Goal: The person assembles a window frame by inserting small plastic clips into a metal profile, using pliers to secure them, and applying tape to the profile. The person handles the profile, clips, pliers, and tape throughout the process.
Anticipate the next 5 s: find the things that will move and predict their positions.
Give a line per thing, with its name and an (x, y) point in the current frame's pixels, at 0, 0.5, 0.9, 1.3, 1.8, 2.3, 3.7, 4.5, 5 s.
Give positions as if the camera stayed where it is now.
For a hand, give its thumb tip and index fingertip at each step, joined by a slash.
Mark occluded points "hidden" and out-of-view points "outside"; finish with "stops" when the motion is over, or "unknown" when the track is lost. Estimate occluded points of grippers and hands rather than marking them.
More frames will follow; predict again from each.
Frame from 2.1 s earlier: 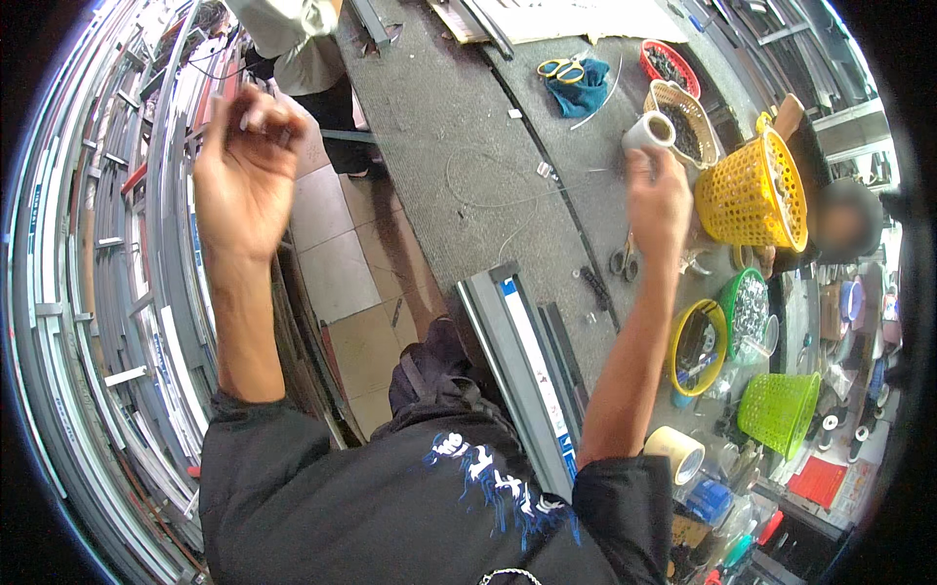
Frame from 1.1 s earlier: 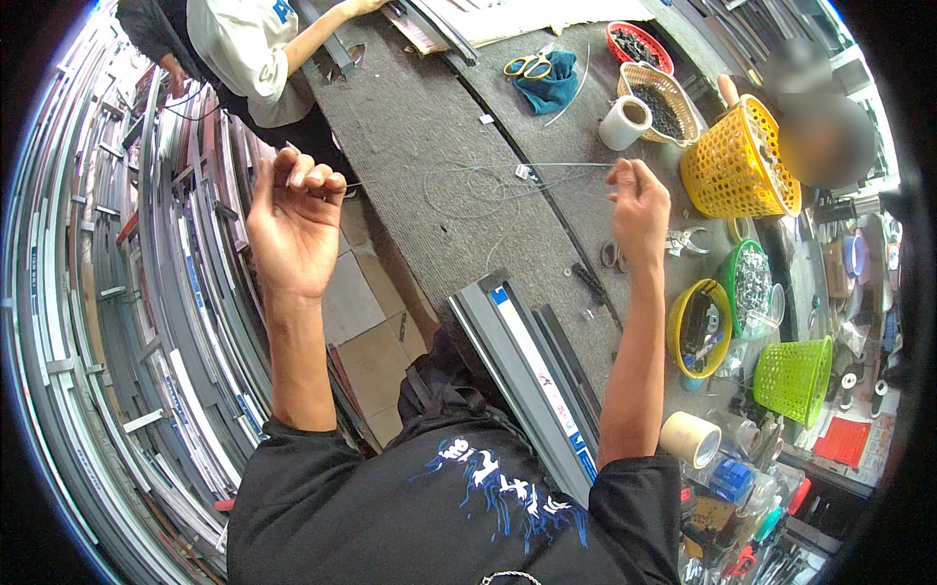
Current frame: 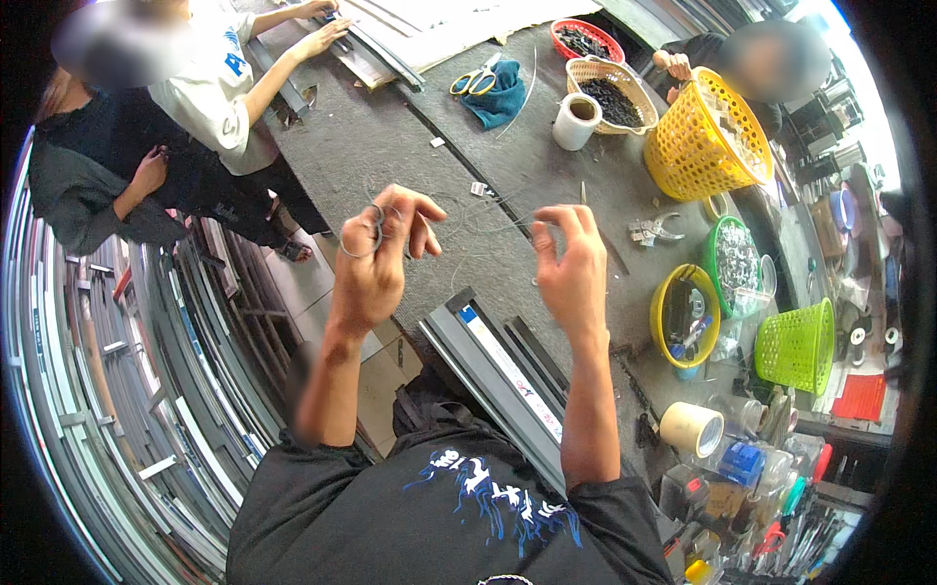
thin grey cord: (466, 216) (473, 233) (488, 216) (470, 214) (490, 219) (498, 221) (484, 223) (509, 228) (511, 228)
left hand: (407, 197)/(437, 220) (414, 183)/(474, 203) (343, 154)/(427, 168) (321, 132)/(384, 132) (367, 119)/(427, 115) (415, 169)/(438, 209) (516, 285)/(536, 216) (530, 317)/(515, 270) (530, 319)/(501, 278)
right hand: (532, 232)/(541, 221) (474, 260)/(465, 264) (563, 230)/(543, 243) (541, 243)/(553, 228) (518, 244)/(506, 261) (545, 243)/(544, 250) (542, 289)/(551, 270) (542, 301)/(542, 288) (560, 273)/(554, 273)

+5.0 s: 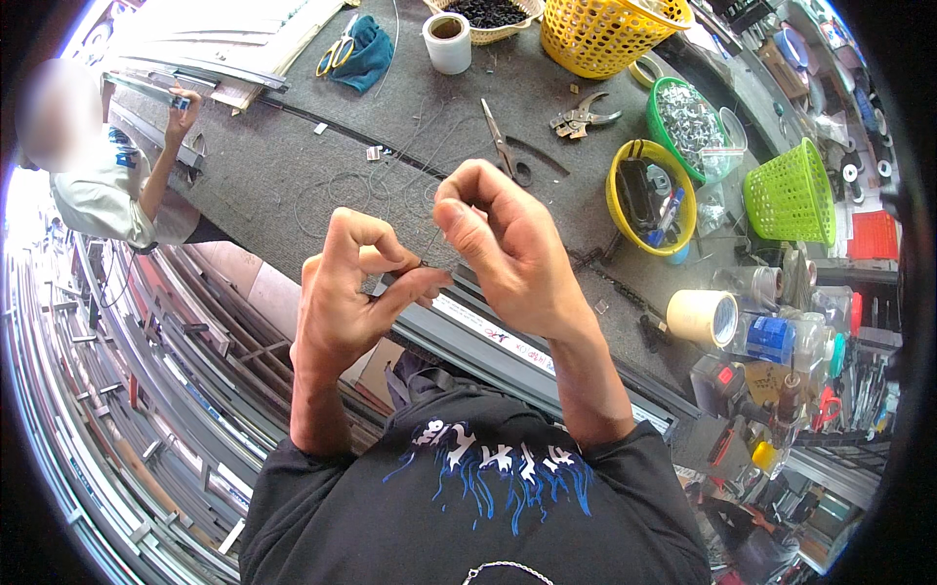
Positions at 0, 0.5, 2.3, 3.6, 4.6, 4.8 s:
thin grey cord: (366, 190) (372, 193) (504, 252) (366, 218) (428, 185) (438, 195)
small black plastic end cap: hidden hidden hidden hidden (514, 235) (511, 276)
left hand: (437, 273)/(384, 244) (459, 286)/(411, 274) (480, 253)/(483, 260) (264, 210)/(264, 201) (445, 254)/(446, 245) (476, 284)/(483, 267)
right hand: (433, 213)/(436, 215) (512, 162)/(494, 168) (527, 260)/(530, 260) (513, 285)/(522, 279) (506, 245)/(525, 228) (507, 294)/(525, 257)

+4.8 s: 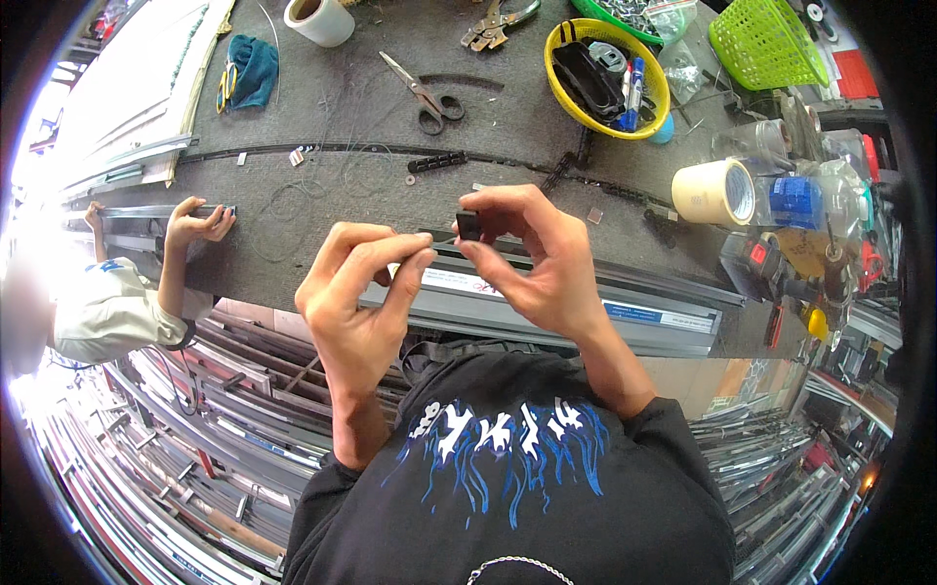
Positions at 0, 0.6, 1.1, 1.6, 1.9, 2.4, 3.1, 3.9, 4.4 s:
thin grey cord: (337, 183) (333, 198) (346, 197) (352, 195) (354, 195) (342, 195) (339, 196) (351, 185) (366, 177)
small black plastic end cap: (467, 225) (472, 262) (493, 272) (501, 275) (496, 280) (464, 264) (453, 270) (512, 223) (512, 223)
small silver metal clip: (479, 186) (479, 186) (479, 186) (479, 186) (479, 186) (479, 186) (479, 186) (479, 186) (496, 215)
left hand: (421, 255)/(416, 236) (430, 276)/(430, 260) (432, 282)/(430, 268) (439, 287)/(437, 269) (442, 284)/(441, 266) (437, 263)/(437, 250) (438, 268)/(439, 261) (476, 216)/(472, 196) (479, 222)/(486, 203)
right hand: (464, 250)/(467, 203) (465, 279)/(468, 228) (468, 289)/(476, 238) (469, 295)/(480, 245) (468, 300)/(476, 248) (470, 279)/(463, 243) (462, 264)/(465, 255) (553, 213)/(544, 206) (558, 241)/(562, 232)

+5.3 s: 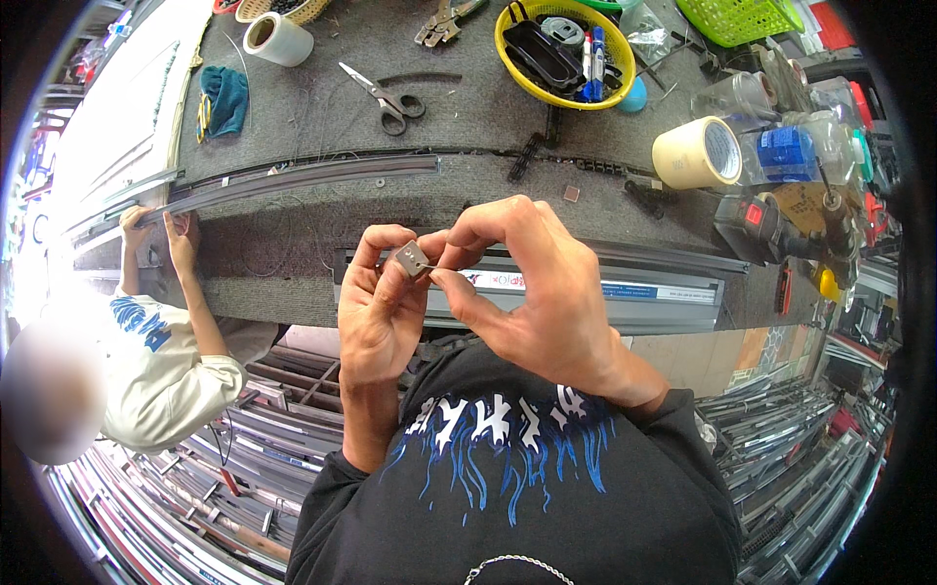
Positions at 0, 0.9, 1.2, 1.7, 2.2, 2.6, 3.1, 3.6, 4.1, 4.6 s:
small silver metal clip: (413, 260) (421, 261) (418, 262) (415, 264) (422, 264) (431, 248) (452, 223) (446, 220) (440, 219) (440, 247)
left hand: (386, 267)/(401, 230) (403, 268)/(403, 238) (392, 269)/(398, 242) (398, 272)/(397, 238) (403, 272)/(402, 240) (406, 248)/(417, 251) (440, 252)/(446, 230) (443, 239)/(444, 227) (440, 239)/(423, 209) (440, 257)/(432, 229)
right hand: (451, 275)/(455, 240) (451, 283)/(457, 247) (452, 284)/(459, 248) (451, 282)/(464, 247) (445, 282)/(455, 252) (456, 275)/(459, 265) (474, 234)/(507, 218) (462, 239)/(486, 229) (454, 236)/(468, 200) (448, 269)/(458, 205)

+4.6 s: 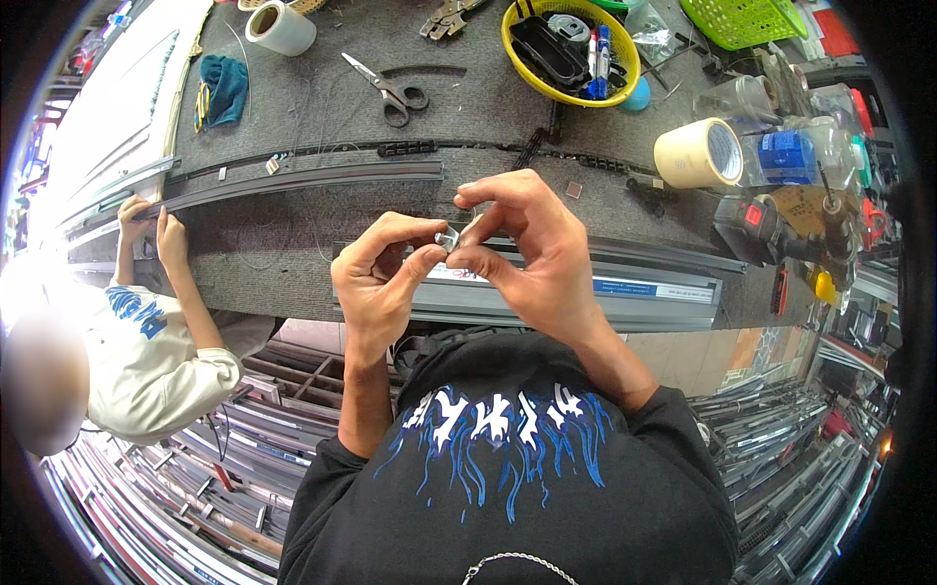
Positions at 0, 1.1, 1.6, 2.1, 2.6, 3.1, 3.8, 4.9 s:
small silver metal clip: (447, 238) (449, 253) (442, 222) hidden hidden hidden (482, 195) (476, 217)
left hand: (443, 249)/(436, 221) (447, 268)/(442, 241) (437, 213)/(429, 204) (509, 185)/(504, 183) (494, 207)/(488, 207) (487, 231)/(487, 226) (474, 200)/(477, 191) (461, 216)/(467, 222)
right hand: (452, 262)/(464, 197) (447, 273)/(456, 208) (445, 238)/(445, 221) (566, 176)/(574, 169) (555, 200)/(564, 192) (554, 231)/(569, 223) (491, 207)/(495, 197) (502, 227)/(493, 208)

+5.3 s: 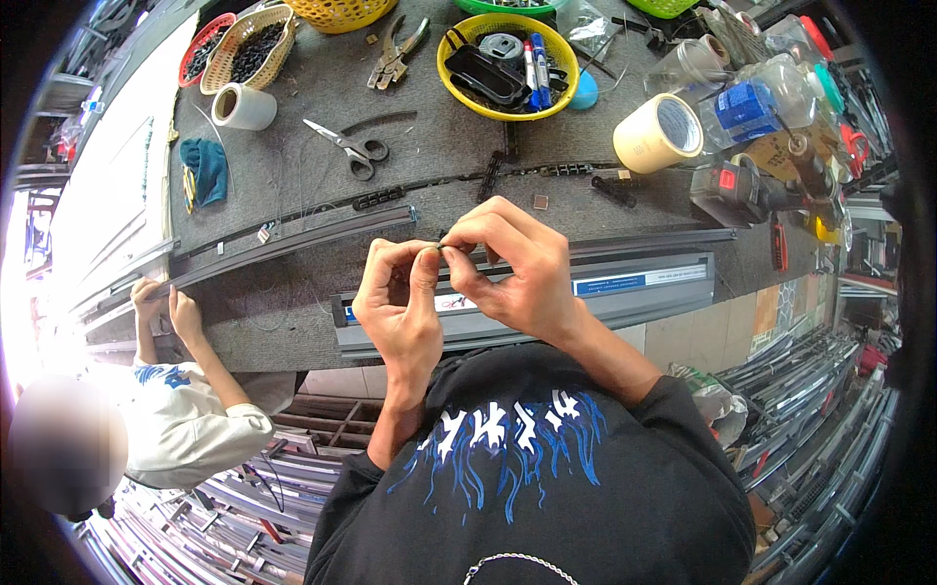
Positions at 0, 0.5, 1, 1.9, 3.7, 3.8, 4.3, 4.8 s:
thin grey cord: (290, 272) (289, 273) (288, 272) (289, 273) (292, 224) (290, 217) (286, 235) (286, 272)
small silver metal clip: (439, 246) (431, 253) (423, 255) (425, 255) (411, 231) (412, 232) (416, 241) (419, 250)
left hand: (433, 251)/(432, 248) (424, 257)/(424, 259) (412, 254)/(418, 263) (413, 259)/(416, 263) (407, 243)/(412, 242) (409, 242)/(412, 242) (416, 255)/(411, 249) (414, 251)/(411, 232)
right hand: (451, 254)/(454, 242) (447, 263)/(442, 247) (443, 254)/(436, 243) (445, 261)/(446, 239) (432, 240)/(424, 217) (436, 241)/(423, 220) (447, 222)/(442, 207) (444, 246)/(439, 237)

